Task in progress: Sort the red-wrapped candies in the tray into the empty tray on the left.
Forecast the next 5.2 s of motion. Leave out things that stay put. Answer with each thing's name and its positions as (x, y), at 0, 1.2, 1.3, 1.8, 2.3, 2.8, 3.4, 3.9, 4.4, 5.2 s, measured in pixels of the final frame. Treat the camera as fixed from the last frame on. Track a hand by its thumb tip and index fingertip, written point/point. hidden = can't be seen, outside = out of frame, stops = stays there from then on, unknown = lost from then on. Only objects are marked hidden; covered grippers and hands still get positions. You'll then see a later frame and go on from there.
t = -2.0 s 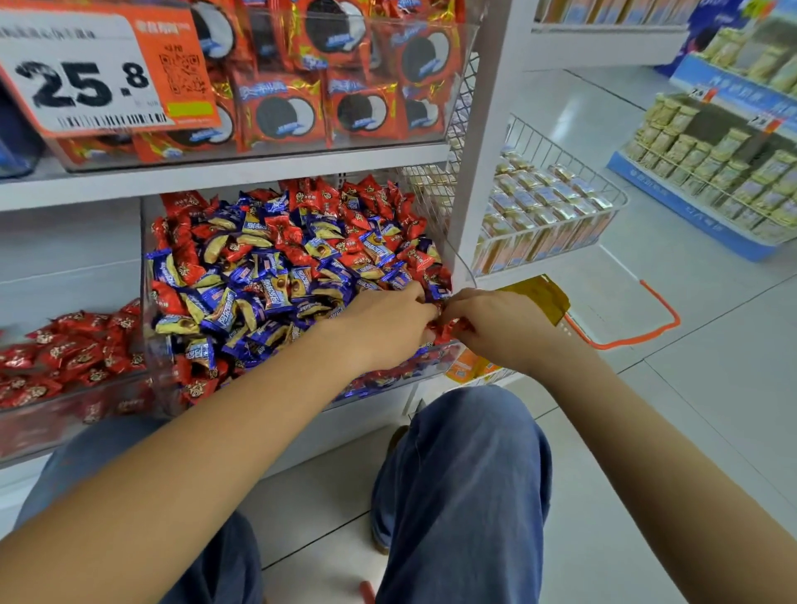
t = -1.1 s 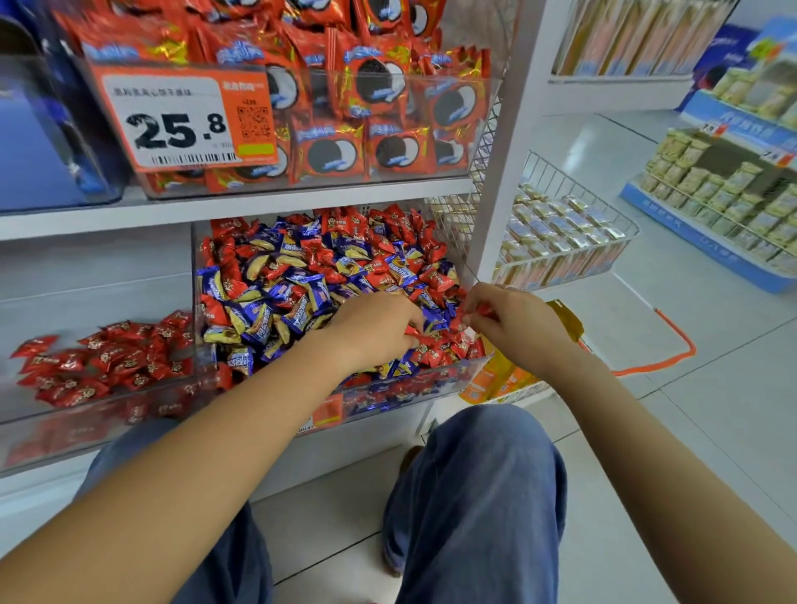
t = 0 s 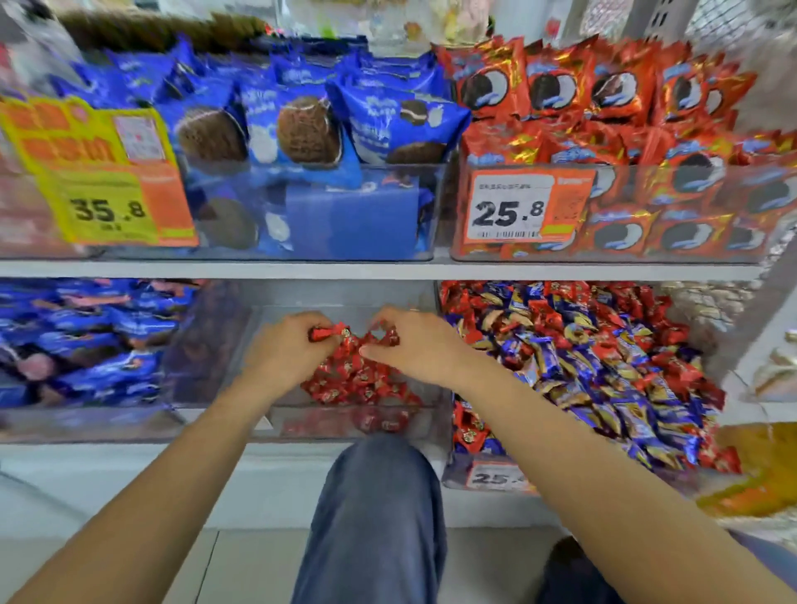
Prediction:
bunch of red-wrapped candies: hidden hidden hidden (483, 368) (450, 360) (465, 355) (507, 337) (542, 323) (558, 317) (563, 308)
bunch of red-wrapped candies: hidden hidden hidden hidden (516, 399) (573, 394) (644, 387) (632, 357) (622, 333) (642, 324)
left hand: (338, 339)/(338, 338) (480, 420)/(485, 405) (476, 426)/(483, 416) (488, 365)/(477, 365) (460, 350)/(463, 343) (457, 380)/(490, 364) (496, 395)/(482, 400) (570, 327)/(554, 312) (576, 315)/(537, 314) (586, 298)/(554, 315)
right hand: (362, 344)/(372, 324) (510, 439)/(511, 432) (525, 432)/(527, 424) (505, 411)/(495, 408) (511, 397)/(504, 384) (626, 382)/(629, 409) (613, 374)/(604, 355) (628, 320)/(623, 307) (613, 337)/(617, 297) (621, 319)/(631, 311)

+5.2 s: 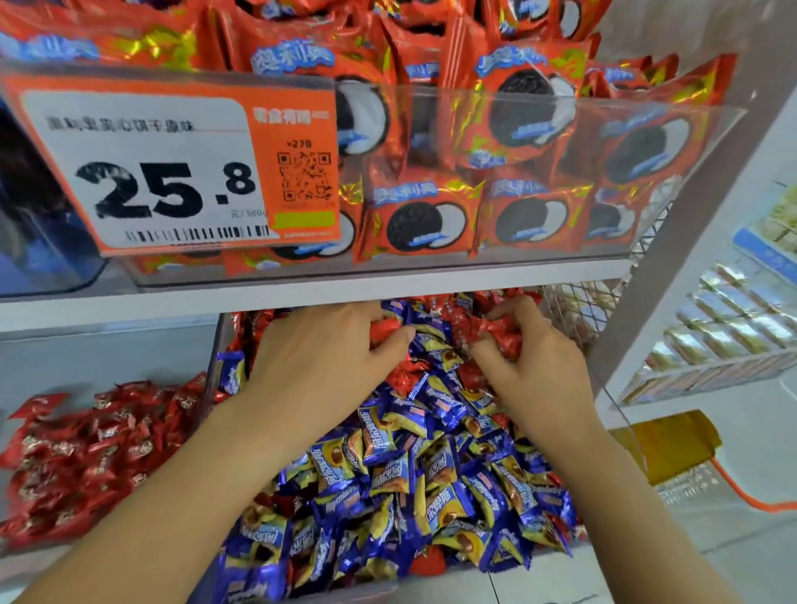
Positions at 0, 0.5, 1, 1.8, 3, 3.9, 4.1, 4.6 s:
bunch of red-wrapped candies: (386, 331) (377, 369) (394, 365) (390, 334) outside hidden hidden hidden
bunch of red-wrapped candies: (501, 336) (528, 363) (498, 381) (570, 385) (82, 403) hidden hidden hidden
left hand: (417, 314)/(375, 342) (388, 365)/(416, 331) (383, 361)/(402, 343) (400, 328)/(392, 297) (27, 421)/(4, 435) (195, 380)/(221, 363) (333, 359)/(370, 344) (398, 389)/(358, 413)
right hand: (475, 331)/(488, 318) (513, 350)/(487, 332) (480, 376)/(474, 362) (516, 373)/(573, 414) (22, 429)/(65, 396) (444, 353)/(423, 351) (462, 365)/(448, 354) (434, 371)/(450, 371)

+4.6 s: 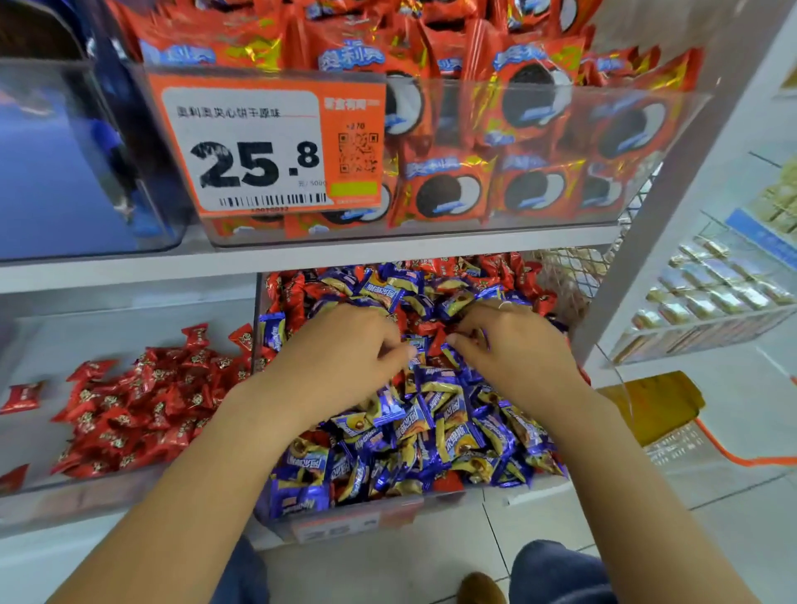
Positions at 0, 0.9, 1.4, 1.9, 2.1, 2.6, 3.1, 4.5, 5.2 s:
bunch of red-wrapped candies: hidden hidden hidden (393, 353) (391, 332) (424, 345) hidden (410, 330) (425, 355)
bunch of red-wrapped candies: hidden hidden (431, 331) (435, 341) (469, 315) (486, 346) (474, 347) (453, 360) (496, 323)
left hand: (419, 342)/(384, 365) (374, 316)/(410, 305) unknown
right hand: (448, 330)/(461, 332) (455, 336)/(431, 331) (422, 337)/(417, 319) (420, 346)/(414, 328) (449, 314)/(442, 301) (468, 345)/(439, 336) (470, 343)/(442, 322) (438, 351)/(425, 322) (478, 318)/(468, 293)

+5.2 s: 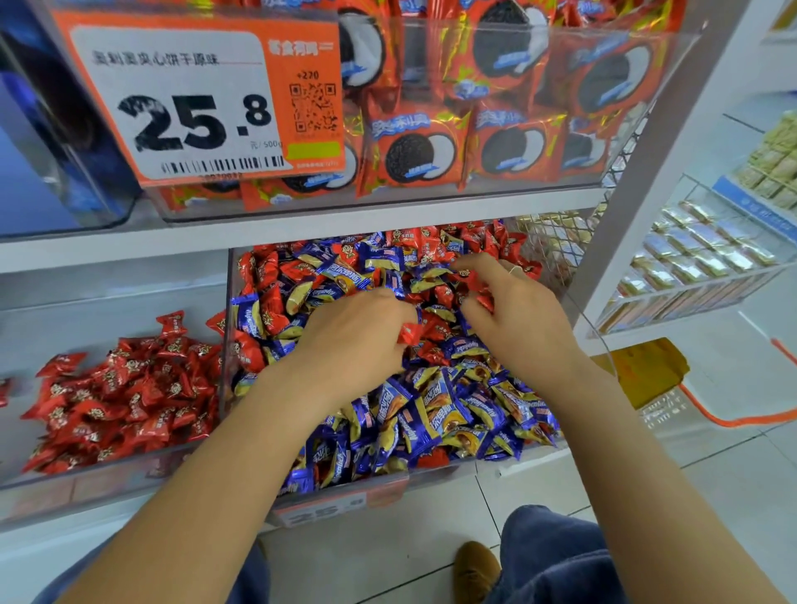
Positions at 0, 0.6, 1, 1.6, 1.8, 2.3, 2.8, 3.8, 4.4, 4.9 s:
bunch of red-wrapped candies: (408, 333) (339, 311) (59, 344) hidden hidden hidden hidden hidden hidden hidden
bunch of red-wrapped candies: (479, 296) (459, 286) (164, 349) hidden hidden hidden hidden hidden hidden hidden
bunch of red-wrapped candies: hidden hidden hidden hidden hidden hidden hidden (378, 287) (382, 329) (302, 280)
left hand: (407, 330)/(420, 326) (370, 305)/(366, 316) (81, 317)/(81, 347) (27, 336)/(44, 333) (143, 312)/(157, 289) (353, 260)/(305, 236) (441, 306)/(440, 269) (382, 285)/(387, 266) (411, 330)/(386, 299) (320, 288)/(320, 278)
right hand: (461, 292)/(450, 266) (439, 281)/(440, 285) (139, 354)/(151, 349) (222, 333)/(205, 333) (347, 300)/(333, 304) (397, 328)/(400, 307) (407, 373)/(417, 322) (405, 348)/(392, 295) (425, 320)/(412, 284) (438, 306)/(428, 331)

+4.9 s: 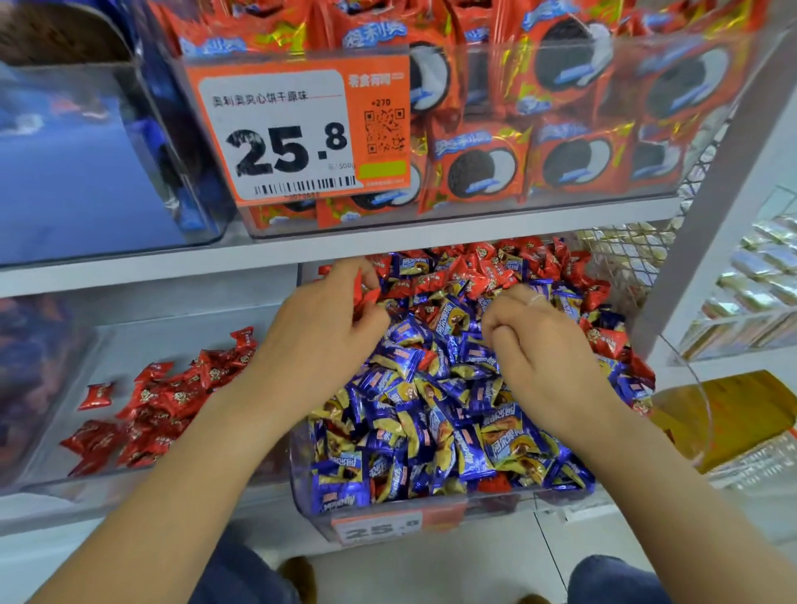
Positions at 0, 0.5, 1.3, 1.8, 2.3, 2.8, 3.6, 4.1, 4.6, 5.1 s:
bunch of red-wrapped candies: (365, 294) (373, 294) (385, 295) (437, 297) (351, 320) (188, 347) hidden hidden hidden hidden
bunch of red-wrapped candies: hidden (428, 363) (508, 273) (504, 284) (462, 289) (259, 316) hidden hidden hidden hidden
bunch of red-wrapped candies: hidden hidden hidden hidden hidden hidden hidden (332, 349) (438, 310) (451, 291)
bunch of red-wrapped candies: hidden hidden hidden hidden hidden hidden hidden (604, 306) (612, 314) (620, 321)
left hand: (381, 302)/(381, 293) (335, 305)/(348, 302) (392, 292)/(367, 298) (441, 295)/(439, 284) (388, 316)/(382, 313) (198, 326)/(202, 334) (268, 354)/(285, 332) (366, 359)/(345, 349) (451, 307)/(466, 295) (544, 324)/(519, 294)
right hand: (498, 321)/(487, 347) (410, 378)/(406, 341) (489, 268)/(485, 265) (481, 286)/(492, 273) (458, 296)/(446, 303) (235, 326)/(211, 309) (406, 325)/(387, 327) (609, 312)/(594, 308) (577, 338)/(574, 296) (602, 310)/(601, 307)

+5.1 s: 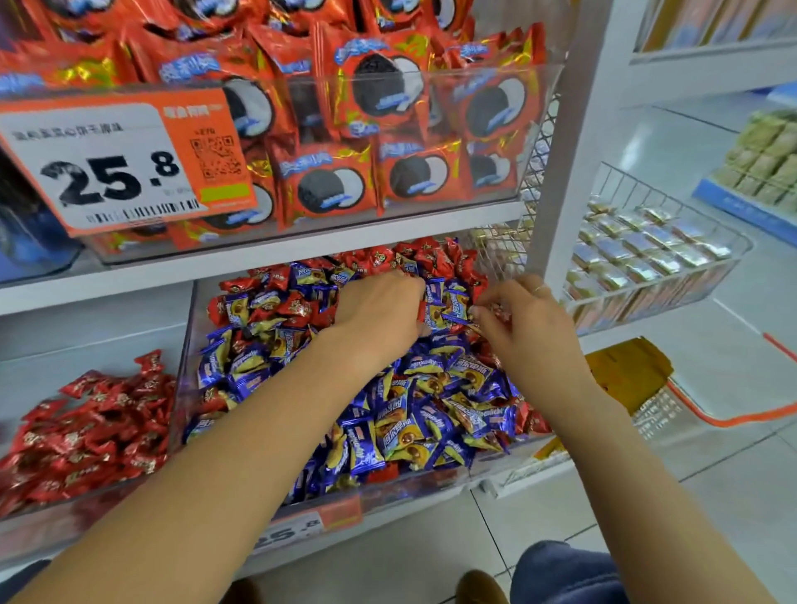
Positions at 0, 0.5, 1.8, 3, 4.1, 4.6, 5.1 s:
bunch of red-wrapped candies: (340, 298) (354, 282) (335, 327) (377, 303) (341, 329) (329, 314) (342, 340)
bunch of red-wrapped candies: (492, 311) hidden (460, 310) (455, 323) (420, 354) (446, 307) (407, 345)
left hand: (435, 319)/(414, 294) (373, 271)/(351, 279) (317, 323)/(372, 295) (373, 304)/(373, 291) (365, 334)/(342, 303) (348, 316)/(348, 297) (373, 344)/(355, 340)
right hand: (476, 303)/(478, 300) (456, 310)/(449, 276) (479, 314)/(446, 294) (426, 329)/(432, 331) (401, 363)/(399, 344) (429, 311)/(438, 308) (380, 358)/(391, 350)

